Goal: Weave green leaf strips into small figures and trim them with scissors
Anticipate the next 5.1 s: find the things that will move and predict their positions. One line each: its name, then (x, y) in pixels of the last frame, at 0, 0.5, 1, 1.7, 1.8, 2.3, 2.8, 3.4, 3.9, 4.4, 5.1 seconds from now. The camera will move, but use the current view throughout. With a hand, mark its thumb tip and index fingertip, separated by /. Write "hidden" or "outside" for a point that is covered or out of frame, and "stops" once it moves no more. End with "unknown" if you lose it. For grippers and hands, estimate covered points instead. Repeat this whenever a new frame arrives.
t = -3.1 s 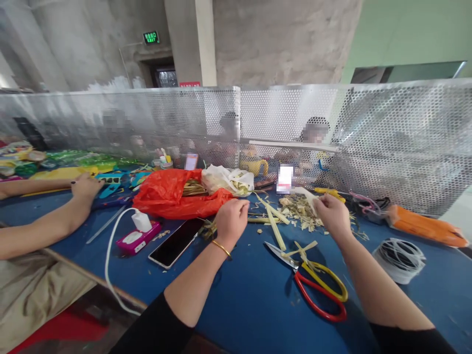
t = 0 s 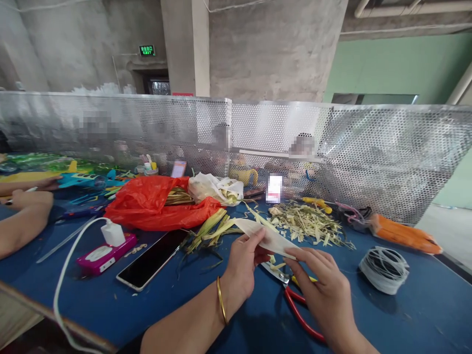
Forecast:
pale leaf strip: (268, 239) (273, 237) (280, 233) (289, 249) (288, 249) (288, 255) (291, 212) (273, 225) (271, 229) (288, 230) (292, 221)
left hand: (268, 228)/(266, 234) (265, 229)/(264, 232) (248, 223)/(250, 224) (287, 250)/(284, 256) (287, 251)/(284, 257) (288, 257)/(283, 262) (270, 216)/(266, 211) (293, 240)/(289, 243) (293, 241)/(288, 244) (298, 250)/(292, 251) (297, 251)/(293, 250)
right hand: (290, 259)/(286, 255) (300, 251)/(300, 255) (313, 240)/(312, 247) (298, 250)/(300, 258) (297, 249)/(300, 255) (294, 255)/(295, 261) (315, 233)/(313, 243) (295, 244)/(295, 251) (305, 247)/(296, 237) (303, 258)/(291, 260) (296, 255)/(294, 258)

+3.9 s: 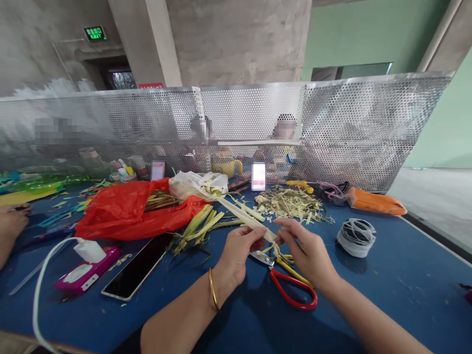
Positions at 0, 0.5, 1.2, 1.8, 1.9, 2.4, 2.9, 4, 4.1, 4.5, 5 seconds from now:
pale leaf strip: (249, 220) (266, 219) (269, 209) (276, 209) (272, 210) (271, 214) (265, 215) (271, 210) stops
left hand: (270, 229)/(267, 231) (275, 236)/(271, 237) (275, 237)/(272, 236) (277, 238)/(274, 238) (274, 236)/(271, 236) (274, 236)/(271, 237) (275, 239)/(272, 237) (279, 240)/(274, 240) (278, 239)/(273, 240) stops
right hand: (281, 233)/(274, 224) (280, 243)/(270, 246) (274, 241)/(273, 244) (275, 240)/(280, 231) (275, 240)/(280, 229) (277, 241)/(270, 242) (278, 240)/(271, 244) (277, 240)/(281, 236) (277, 239)/(282, 234) (280, 241)/(270, 244) (279, 241)/(270, 245)

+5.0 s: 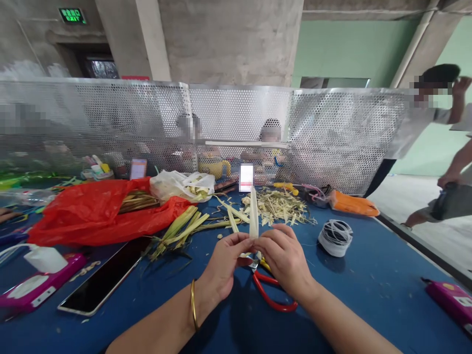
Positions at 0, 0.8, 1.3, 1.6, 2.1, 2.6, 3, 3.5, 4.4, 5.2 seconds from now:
right hand: (263, 242)/(253, 247) (262, 238)/(262, 242) (261, 242)/(254, 243) (263, 241)/(255, 246) (260, 239)/(260, 246) (262, 239)/(262, 245) (260, 240)/(258, 242) (260, 242)/(253, 246) (262, 238)/(263, 242) (261, 240)/(260, 246)

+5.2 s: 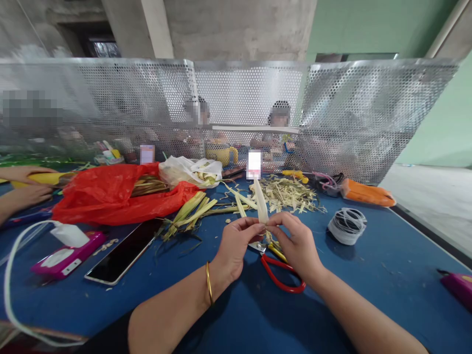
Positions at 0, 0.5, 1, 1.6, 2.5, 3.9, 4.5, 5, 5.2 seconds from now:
pale leaf strip: (261, 204) (264, 205) (262, 205) (267, 205) (265, 205) (259, 197) (246, 180) (249, 185) (255, 185)
red and yellow scissors: (272, 260) (272, 260) (272, 260) (272, 260) (272, 260) (275, 257) (291, 253) (296, 254) (302, 224)
left hand: (267, 225)/(264, 225) (268, 225)/(267, 226) (266, 223)/(264, 224) (269, 224)/(267, 227) (266, 224)/(264, 226) (249, 208)/(246, 206) (241, 185)/(238, 185) (243, 194)/(240, 193) (248, 193)/(245, 192)
right hand: (270, 225)/(270, 231) (271, 224)/(272, 229) (269, 226)/(268, 230) (269, 224)/(274, 229) (271, 225)/(269, 228) (302, 271)/(274, 229) (293, 267)/(279, 255) (292, 273)/(275, 227) (295, 238)/(285, 215)

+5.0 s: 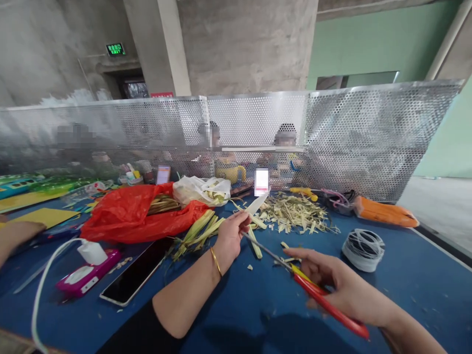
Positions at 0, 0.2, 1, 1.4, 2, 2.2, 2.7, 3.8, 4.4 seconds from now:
pale leaf strip: (256, 205) (262, 205) (288, 209) (287, 211) (287, 209) (271, 216) (270, 213) (257, 206) (282, 246)
red and yellow scissors: (305, 280) (309, 247) (307, 256) (306, 257) (306, 256) (309, 251) (305, 251) (295, 272) (274, 314)
left hand: (250, 214)/(247, 213) (254, 213)/(251, 212) (278, 218)/(271, 216) (276, 219)/(271, 216) (274, 219)/(271, 217) (272, 218)/(271, 214) (268, 215)/(268, 213) (255, 207)/(255, 206) (283, 246)/(281, 242)
right hand: (301, 302)/(283, 250) (302, 263)/(293, 237) (295, 262)/(293, 244) (294, 263)/(291, 251) (296, 263)/(293, 257) (298, 258)/(295, 246) (295, 262)/(297, 237) (297, 281)/(290, 261) (344, 256)/(330, 254)

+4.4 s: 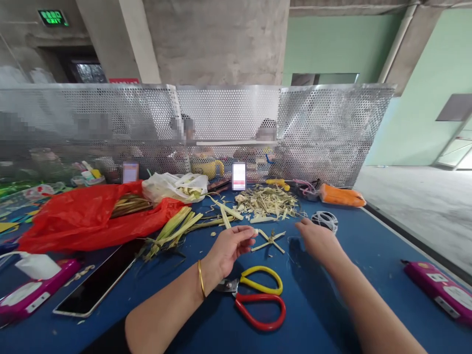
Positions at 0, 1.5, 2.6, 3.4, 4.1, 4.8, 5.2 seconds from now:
pale leaf strip: (255, 232) (258, 241) (256, 242) (248, 229) (254, 237) (261, 242) (262, 238)
red and yellow scissors: (247, 292) (246, 294) (318, 300) (301, 315) (292, 308) stops
grey wire coil in plastic wrap: (325, 221) (325, 221) (325, 221) (325, 221) (315, 221) (320, 219) (320, 219)
left hand: (256, 232)/(254, 229) (259, 243)/(257, 246) (256, 242)/(255, 247) (247, 229)/(246, 233) (254, 237)/(252, 240) (263, 240)/(260, 241) (258, 235)/(260, 237)
right hand: (308, 235)/(298, 234) (274, 297)/(263, 283) (320, 292)/(305, 292) (312, 334)/(297, 304) (305, 215)/(317, 210) (260, 242)/(261, 248) (266, 235)/(269, 243)

